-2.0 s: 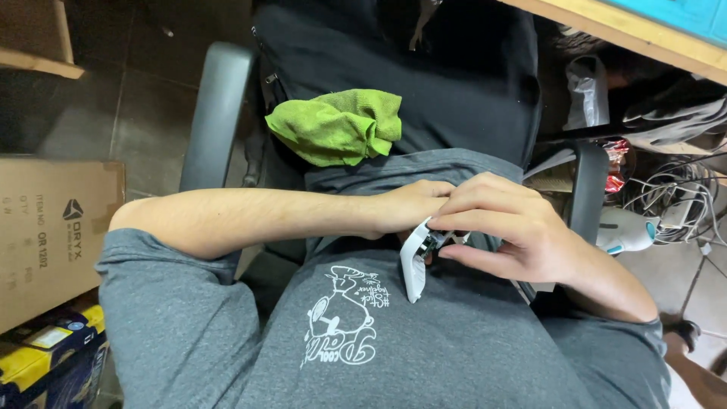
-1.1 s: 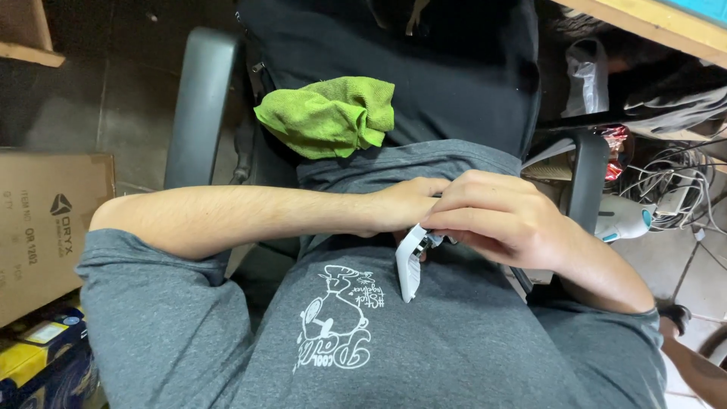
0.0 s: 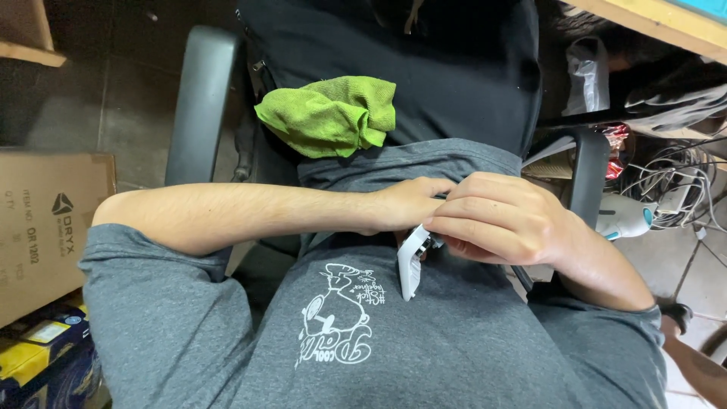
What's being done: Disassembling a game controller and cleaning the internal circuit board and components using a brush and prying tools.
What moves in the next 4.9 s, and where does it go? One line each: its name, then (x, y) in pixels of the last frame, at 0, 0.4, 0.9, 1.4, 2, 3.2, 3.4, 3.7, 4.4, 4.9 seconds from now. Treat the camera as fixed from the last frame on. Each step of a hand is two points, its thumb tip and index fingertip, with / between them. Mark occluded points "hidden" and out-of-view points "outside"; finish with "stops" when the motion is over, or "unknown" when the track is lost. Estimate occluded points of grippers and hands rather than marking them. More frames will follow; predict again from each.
opened white game controller with circuit board: (419, 244) (419, 243) (419, 243) (420, 243) (434, 226) (431, 230) (432, 239) (436, 239) (461, 233) (480, 234)
left hand: (471, 205)/(469, 204) (473, 206)/(471, 206) (471, 205)/(470, 203) (472, 205)/(470, 204) (470, 212)/(477, 202) (465, 199)/(458, 212) (472, 213)/(460, 228) (467, 220)/(462, 229) (483, 242)/(497, 209) (458, 305)/(502, 171)
right hand: (437, 228)/(429, 223) (438, 230)/(431, 222) (438, 227)/(432, 224) (441, 231)/(435, 226) (501, 168)/(494, 174) (432, 243)/(442, 222) (436, 249)/(444, 236) (437, 252)/(443, 239) (468, 264)/(464, 261) (514, 281)/(482, 278)

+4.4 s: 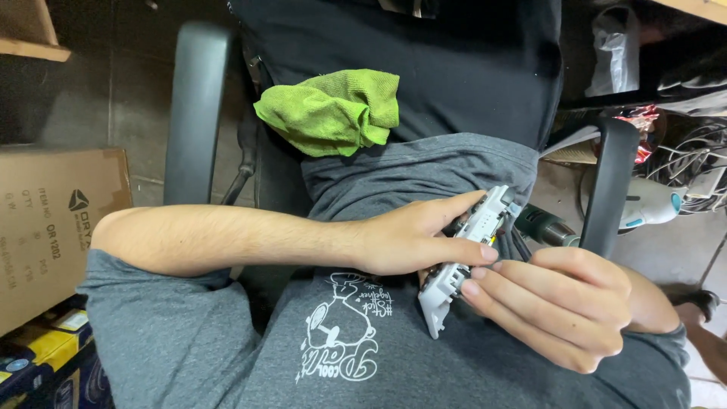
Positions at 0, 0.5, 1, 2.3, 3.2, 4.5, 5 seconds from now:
opened white game controller with circuit board: (468, 248) (488, 250) (489, 254) (485, 247) (483, 240) (710, 141) (683, 109)
left hand: (492, 258)/(509, 218) (463, 329)/(514, 180) (457, 326)/(515, 186) (458, 316)/(514, 176) (457, 316)/(511, 171) (599, 302)/outside unknown
right hand: (474, 284)/(470, 280) (524, 303)/(491, 297) (533, 297)/(494, 304) (500, 309)/(480, 298) (504, 304)/(481, 290) (661, 364)/(683, 325) (623, 262)/(665, 249)

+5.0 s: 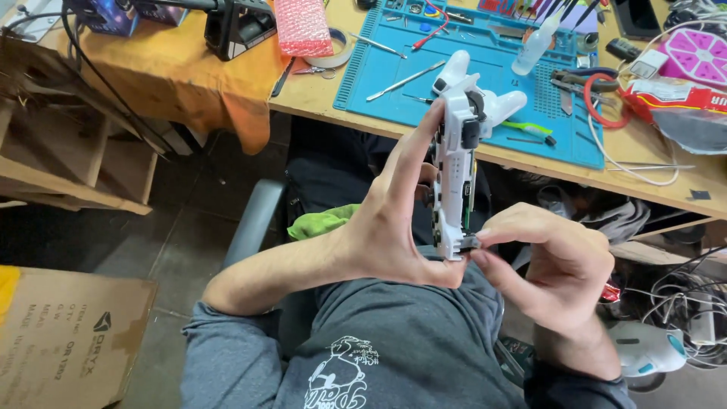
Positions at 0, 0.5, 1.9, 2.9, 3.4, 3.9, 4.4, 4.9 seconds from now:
opened white game controller with circuit board: (457, 176) (452, 181) (459, 195) (461, 180) (449, 170) (436, 166) (454, 186) (472, 204)
small black shoulder button: (550, 141) (550, 141) (550, 141) (550, 141) (550, 141) (550, 141) (553, 143) (551, 175)
left hand: (465, 257)/(436, 112) (465, 255)/(426, 121) (457, 271)/(458, 121) (474, 250)/(442, 169) (458, 235)/(425, 133) (444, 245)/(416, 88) (446, 256)/(453, 110) (453, 261)/(484, 143)
right hand: (473, 250)/(485, 238) (472, 252)/(478, 241) (478, 267)/(469, 253) (463, 258)/(479, 238) (480, 247)/(500, 224) (690, 139)/(707, 134) (552, 148)/(560, 128) (595, 124)/(592, 113)

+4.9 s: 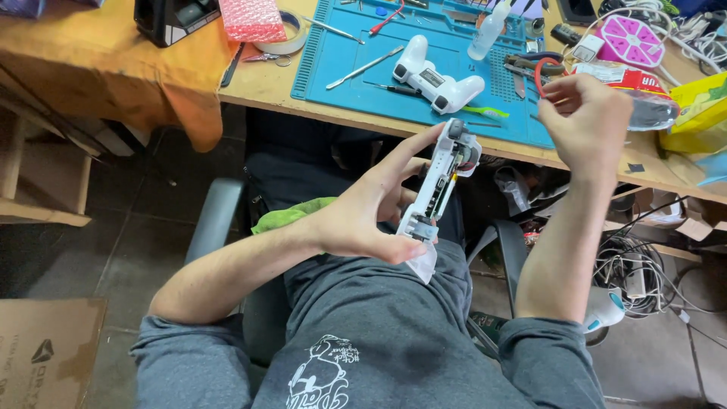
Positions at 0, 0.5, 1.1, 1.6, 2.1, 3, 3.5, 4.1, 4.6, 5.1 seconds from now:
opened white game controller with circuit board: (438, 187) (440, 201) (442, 202) (447, 262) (414, 312) (409, 316) (408, 314) (403, 310) (395, 315) (394, 313)
small black shoulder button: (509, 153) (511, 208) (490, 227) hidden hidden hidden hidden (392, 285) (396, 299) (395, 299)
left hand: (424, 247)/(446, 125) (434, 241)/(449, 154) (438, 267)/(450, 141) (440, 292)/(479, 219) (399, 324)/(438, 310) (397, 323)/(427, 319) (396, 322)/(426, 323) (397, 325)/(426, 314) (405, 339)/(442, 286) (404, 336)/(439, 290)
right hand: (544, 104)/(541, 94) (506, 223)/(516, 202) (486, 244)/(500, 233) (480, 255)/(472, 243) (419, 284)/(408, 281) (406, 292)/(396, 288) (416, 291)/(397, 292) (399, 297)/(390, 281) (416, 301)/(405, 299) (408, 299)/(398, 297)

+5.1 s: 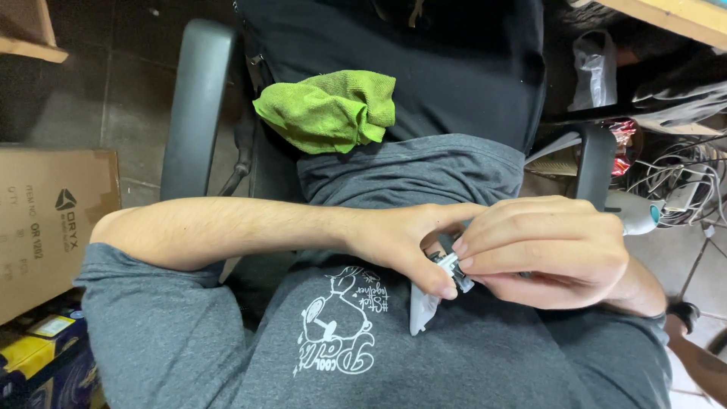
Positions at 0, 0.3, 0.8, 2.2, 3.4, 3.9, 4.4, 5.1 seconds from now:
opened white game controller with circuit board: (445, 270) (445, 274) (459, 266) (465, 261) (459, 261) (459, 262) (458, 257) (458, 254)
small black shoulder button: (462, 279) (457, 269) (450, 253) (437, 242) (439, 241) (441, 244) (444, 236) (445, 233)
left hand: (451, 294)/(504, 234) (450, 285)/(483, 253) (445, 276)/(481, 251) (433, 266)/(495, 253) (434, 255)/(491, 244) (434, 253)/(493, 243) (433, 241)/(494, 239) (432, 232)/(486, 237)
right hand: (479, 276)/(463, 268) (466, 266)/(460, 256) (462, 253)/(457, 248) (453, 279)/(441, 232) (448, 282)/(454, 242) (448, 280)/(451, 240) (449, 278)/(451, 233) (450, 272)/(450, 231)

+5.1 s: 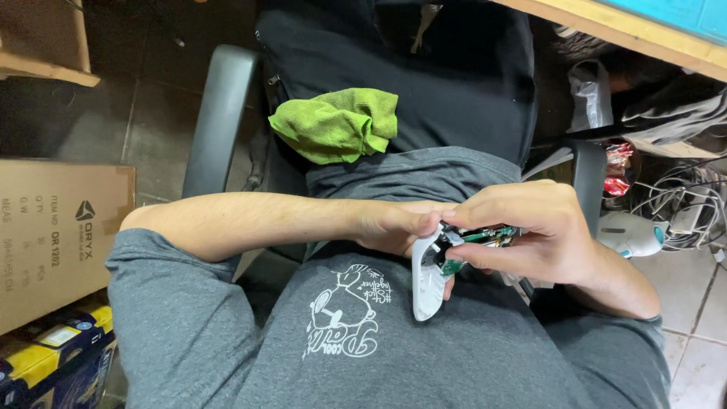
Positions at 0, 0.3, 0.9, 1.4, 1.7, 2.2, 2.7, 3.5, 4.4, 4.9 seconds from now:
opened white game controller with circuit board: (457, 247) (454, 245) (463, 240) (484, 208) (480, 186) (480, 202) (482, 231) (461, 275) (461, 274) (478, 241)
small black shoulder button: (444, 227) (444, 226) (446, 224) (442, 208) (427, 190) (425, 227) (429, 258) (426, 263) (423, 267) (429, 245)
green toothbrush: hidden hidden hidden outside outside outside outside (486, 195) (530, 171) (650, 81)
left hand: (431, 224)/(484, 236) (431, 223)/(486, 235) (430, 231)/(492, 221) (428, 224)/(516, 162) (412, 211)/(511, 136) (416, 251)/(512, 143) (416, 282)/(518, 180) (403, 275)/(506, 256) (402, 281)/(508, 256) (410, 262)/(522, 208)
right hand: (449, 262)/(448, 222) (449, 261)/(450, 219) (455, 260)/(454, 210) outside outside outside outside (486, 161)/(480, 156) (527, 136)/(512, 119) outside/(726, 76)

